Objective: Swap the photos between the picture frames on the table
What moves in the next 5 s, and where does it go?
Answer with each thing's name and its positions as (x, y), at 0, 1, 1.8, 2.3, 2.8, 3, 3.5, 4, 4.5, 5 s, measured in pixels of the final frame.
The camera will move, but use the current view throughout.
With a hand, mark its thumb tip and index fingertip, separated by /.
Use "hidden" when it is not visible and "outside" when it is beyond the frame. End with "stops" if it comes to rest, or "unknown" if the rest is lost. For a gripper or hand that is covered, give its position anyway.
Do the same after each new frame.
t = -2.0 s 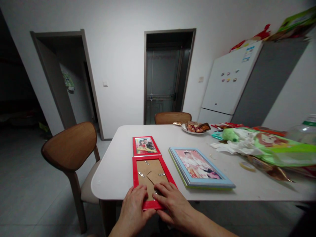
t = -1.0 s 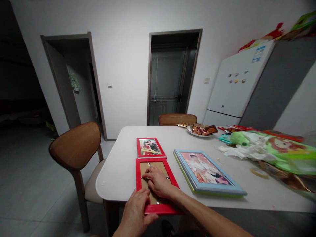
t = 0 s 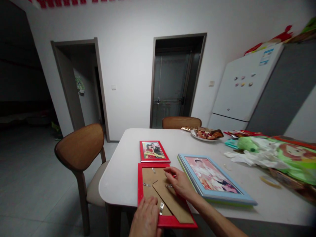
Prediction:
red picture frame with purple wedding photo: (161, 193) (211, 171) (198, 168) (203, 167) stops
red picture frame for red-dress couple photo: (154, 151) (154, 151) (154, 151) (154, 153) (153, 184) (153, 174) (148, 172) (155, 182) stops
brown frame backing board: hidden hidden hidden hidden hidden hidden (148, 169) (154, 179) (155, 177) (157, 177)
photo of couple in red dress and dark suit: (153, 150) (153, 150) (153, 150) (153, 151) (154, 182) (153, 172) hidden hidden hidden hidden
light blue picture frame: (213, 176) (213, 176) (205, 188) (214, 191) stops
green picture frame: (222, 205) hidden (211, 191) (216, 194) stops
left hand: (155, 231)/(161, 208) (210, 193)/(206, 184) (187, 189)/(185, 172) (158, 170)/(156, 161) (158, 216)/(165, 204) (159, 201)/(164, 186) (141, 180)/(134, 167) (146, 202)/(142, 185) (148, 208)/(149, 188) (148, 209)/(148, 189)
right hand: (166, 171)/(164, 170) (230, 169)/(224, 160) (220, 172)/(219, 169) (190, 183)/(185, 172) (168, 195)/(166, 182) (172, 181)/(171, 169) (152, 182)/(149, 170) (160, 195)/(154, 185) (151, 189)/(147, 188) (145, 172)/(144, 174)

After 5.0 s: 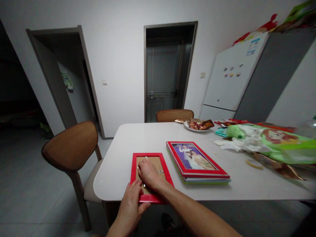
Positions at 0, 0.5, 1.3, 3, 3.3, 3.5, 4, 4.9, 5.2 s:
red picture frame for red-dress couple photo: (151, 176) (153, 178) (155, 181) (159, 175) (166, 173) (173, 170) (158, 175) (159, 181) (159, 181)
brown frame backing board: (153, 171) (152, 177) (153, 181) hidden (117, 178) stops
photo of couple in red dress and dark suit: hidden hidden hidden (157, 174) (157, 169) (158, 164) (150, 163) (135, 161) (139, 166)
left hand: (145, 203)/(144, 184) (146, 204)/(144, 185) (150, 211)/(147, 189) unknown
right hand: (140, 167)/(140, 169) (163, 172)/(159, 174) (148, 163)/(146, 163) (167, 165)/(169, 152) unknown

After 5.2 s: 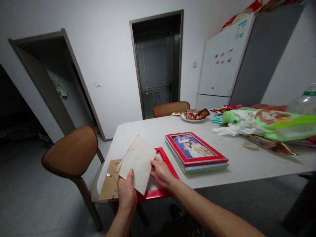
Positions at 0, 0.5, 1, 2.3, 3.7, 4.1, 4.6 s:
red picture frame for red-dress couple photo: (158, 178) (155, 173) (156, 174) (154, 173) stops
photo of couple in red dress and dark suit: (138, 163) (156, 168) (157, 166) (154, 171) (152, 167) (150, 171) (152, 172)
left hand: (129, 167)/(126, 161) (151, 190)/(149, 175) (151, 191)/(148, 176) (155, 201)/(154, 193) (146, 200)/(149, 192) (144, 206)/(148, 196) (108, 200)/(104, 186)
right hand: (150, 160)/(146, 154) (163, 159)/(157, 154) (163, 157)/(158, 154) (161, 161)/(159, 156) (161, 159)/(157, 153) (157, 165)/(154, 161) (116, 198)/(117, 182)

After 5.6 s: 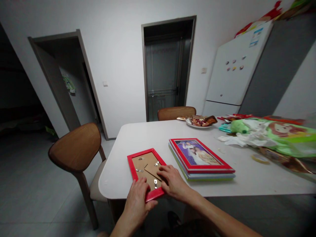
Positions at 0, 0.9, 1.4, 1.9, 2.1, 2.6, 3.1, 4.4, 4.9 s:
red picture frame for red-dress couple photo: (149, 173) (154, 175) (155, 176) (154, 175) (155, 176) (155, 177) (155, 178) (148, 164) (198, 145)
brown frame backing board: (148, 171) (153, 175) (153, 175) (153, 171) (153, 172) (152, 171) (154, 171) (150, 162) hidden
left hand: (153, 200)/(151, 191) (150, 203)/(149, 191) (150, 204)/(149, 192) (149, 205)/(149, 191) (149, 205)/(149, 192) (150, 207)/(150, 189) (151, 208)/(148, 185) (150, 187)/(150, 172) (188, 156)/(176, 146)
right hand: (164, 183)/(157, 177) (162, 170)/(162, 173) (163, 172)/(163, 176) (155, 191)/(151, 194) (153, 191)/(150, 195) (151, 182)/(146, 183) (143, 171)/(143, 174) (167, 155)/(165, 155) (206, 142)/(200, 141)

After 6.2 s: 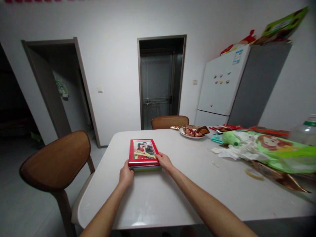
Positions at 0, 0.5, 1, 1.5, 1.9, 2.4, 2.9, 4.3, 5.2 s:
red picture frame with purple wedding photo: (145, 167) hidden hidden hidden (144, 153) stops
red picture frame for red-dress couple photo: (144, 151) (141, 154) (141, 154) (144, 154) (145, 161) (155, 196) (152, 205) stops
brown frame backing board: hidden hidden hidden hidden hidden (155, 194) (150, 202) (147, 199) (148, 200)
photo of couple in red dress and dark suit: (144, 150) (141, 153) (141, 153) (143, 152) (145, 160) hidden hidden hidden hidden
left hand: (132, 171)/(130, 159) (143, 156)/(131, 139) (134, 151)/(139, 156) (130, 153)/(139, 173) (138, 171)/(140, 174) (160, 236)/(165, 207) outside/(177, 233) outside/(145, 235) outside/(145, 233)
right hand: (157, 154)/(154, 153) (146, 157)/(151, 135) (151, 151)/(147, 155) (139, 155)/(140, 165) (145, 179)/(141, 172) (172, 178)/(170, 165) (167, 197)/(161, 181) (156, 226)/(148, 221) (151, 192)/(149, 186)

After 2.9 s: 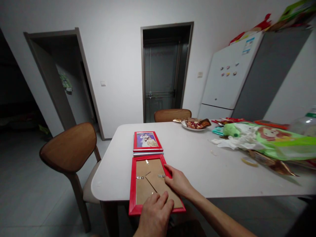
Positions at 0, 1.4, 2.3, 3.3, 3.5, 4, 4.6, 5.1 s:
left hand: (169, 209)/(174, 202) (150, 218)/(148, 204) (150, 218)/(148, 202) (151, 217)/(150, 199) (151, 218)/(150, 197) (151, 215)/(150, 195) (152, 217)/(150, 198) (150, 215)/(149, 194)
right hand: (168, 177)/(162, 165) (157, 197)/(150, 194) (153, 173)/(152, 169) (144, 177)/(143, 178) (144, 179)/(143, 178) (143, 177)/(142, 176) (150, 186)/(148, 177) (156, 187)/(149, 176)

